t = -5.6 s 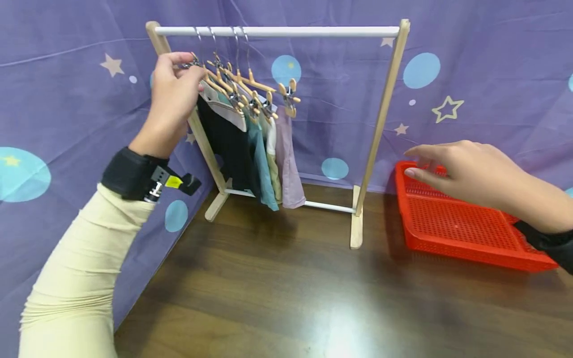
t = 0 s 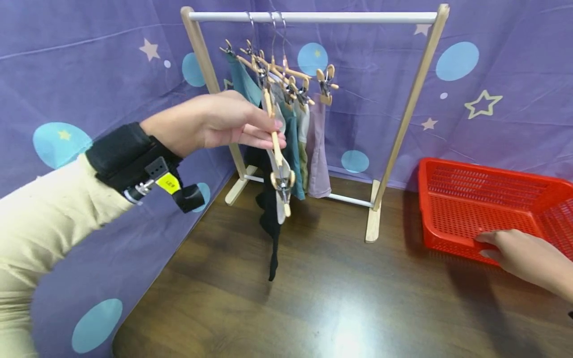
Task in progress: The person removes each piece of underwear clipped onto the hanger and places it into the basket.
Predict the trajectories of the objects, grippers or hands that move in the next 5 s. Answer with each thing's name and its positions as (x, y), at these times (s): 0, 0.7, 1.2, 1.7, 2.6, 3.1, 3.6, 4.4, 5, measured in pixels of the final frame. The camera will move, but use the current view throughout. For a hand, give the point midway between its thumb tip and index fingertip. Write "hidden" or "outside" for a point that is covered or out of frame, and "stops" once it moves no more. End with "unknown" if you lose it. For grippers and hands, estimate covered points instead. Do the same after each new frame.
wooden clip hanger: (271, 114) (326, 161) (327, 159) (339, 175) (383, 226) (386, 204) (381, 186) (359, 174) (349, 172)
black underwear with cream waistband: (272, 204) (322, 216) (327, 217) (337, 231) (386, 260) (394, 243) (388, 242) (352, 222) (342, 224)
left hand: (277, 131) (329, 161) (330, 155) (340, 169) (388, 227) (391, 214) (378, 196) (350, 178) (342, 173)

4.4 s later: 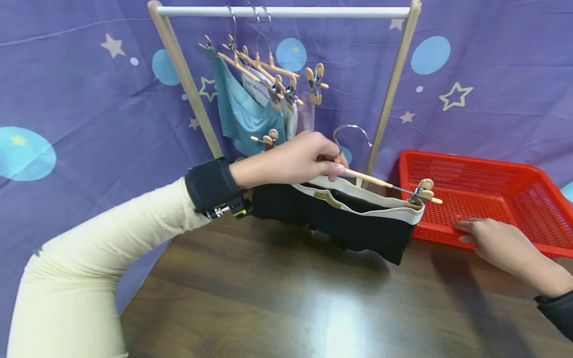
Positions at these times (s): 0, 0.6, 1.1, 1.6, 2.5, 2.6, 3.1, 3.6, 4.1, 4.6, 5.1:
wooden clip hanger: (343, 170) (333, 169) (330, 164) (337, 158) (344, 166) (343, 170) (347, 183) (350, 188) (351, 194) (357, 198) (359, 197)
black underwear with cream waistband: (338, 219) (328, 221) (328, 220) (343, 216) (351, 223) (350, 225) (353, 237) (354, 241) (354, 244) (360, 247) (363, 246)
left hand: (334, 175) (325, 170) (324, 167) (333, 159) (340, 168) (340, 171) (342, 184) (344, 188) (346, 195) (352, 199) (354, 197)
right hand: (454, 237) (452, 236) (449, 232) (449, 194) (423, 169) (419, 171) (409, 184) (406, 188) (404, 194) (408, 201) (407, 199)

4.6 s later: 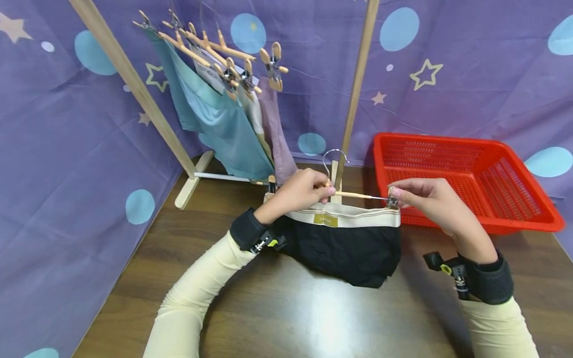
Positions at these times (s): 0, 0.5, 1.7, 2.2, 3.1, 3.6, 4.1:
right hand: (384, 191) (383, 188) (385, 188) (392, 187) (393, 184) stops

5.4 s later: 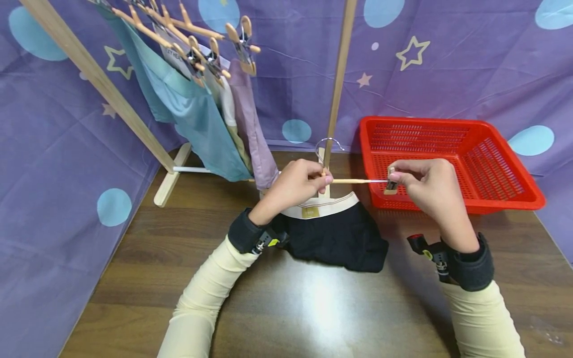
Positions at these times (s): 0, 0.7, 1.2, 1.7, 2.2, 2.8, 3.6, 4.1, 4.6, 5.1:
wooden clip hanger: (328, 180) (330, 182) (334, 189) (341, 198) (347, 210) (335, 192) (338, 186) (334, 157) (329, 145) (331, 149)
black underwear with cream waistband: (331, 236) (330, 236) (327, 240) (330, 247) (337, 260) (341, 261) (345, 265) (356, 258) (362, 244) (362, 239)
left hand: (324, 182) (325, 187) (326, 196) (333, 206) (343, 221) (339, 195) (343, 192) (339, 155) (328, 139) (329, 142)
right hand: (383, 171) (387, 172) (387, 172) (389, 166) (384, 161) (390, 153) (395, 169) (401, 188) (389, 188) (387, 179)

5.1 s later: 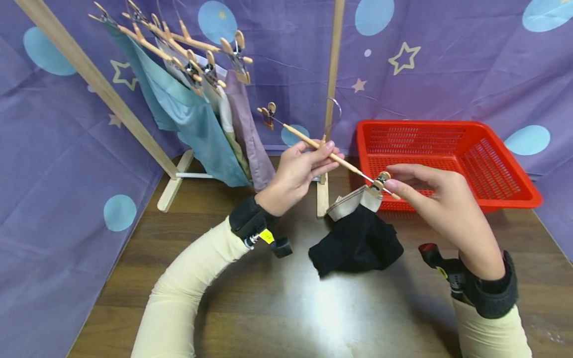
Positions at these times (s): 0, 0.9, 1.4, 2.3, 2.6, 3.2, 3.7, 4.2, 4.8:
wooden clip hanger: (325, 151) (328, 161) (329, 161) (332, 162) stops
left hand: (323, 145) (326, 155) (328, 155) (332, 160) (327, 157) (326, 162) stops
right hand: (379, 179) (373, 184) (375, 182) (376, 189) (376, 192) (379, 191) (381, 193) (382, 189) (384, 187)

